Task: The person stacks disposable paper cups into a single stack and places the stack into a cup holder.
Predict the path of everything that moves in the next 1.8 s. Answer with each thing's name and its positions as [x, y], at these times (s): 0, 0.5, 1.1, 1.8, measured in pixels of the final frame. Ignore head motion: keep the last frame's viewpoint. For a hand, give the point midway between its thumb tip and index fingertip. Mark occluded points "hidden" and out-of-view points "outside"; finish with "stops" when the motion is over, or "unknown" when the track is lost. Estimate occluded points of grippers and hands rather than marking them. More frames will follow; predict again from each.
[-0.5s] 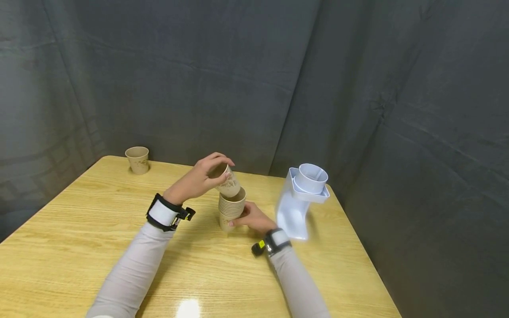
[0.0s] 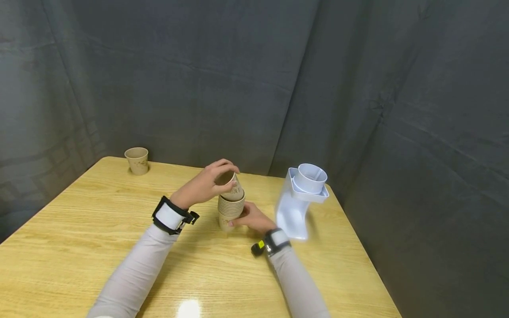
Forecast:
brown paper cup: [231, 187] [232, 190] [234, 195] [234, 200]
left hand: [240, 180] [245, 185] [249, 190] [250, 194]

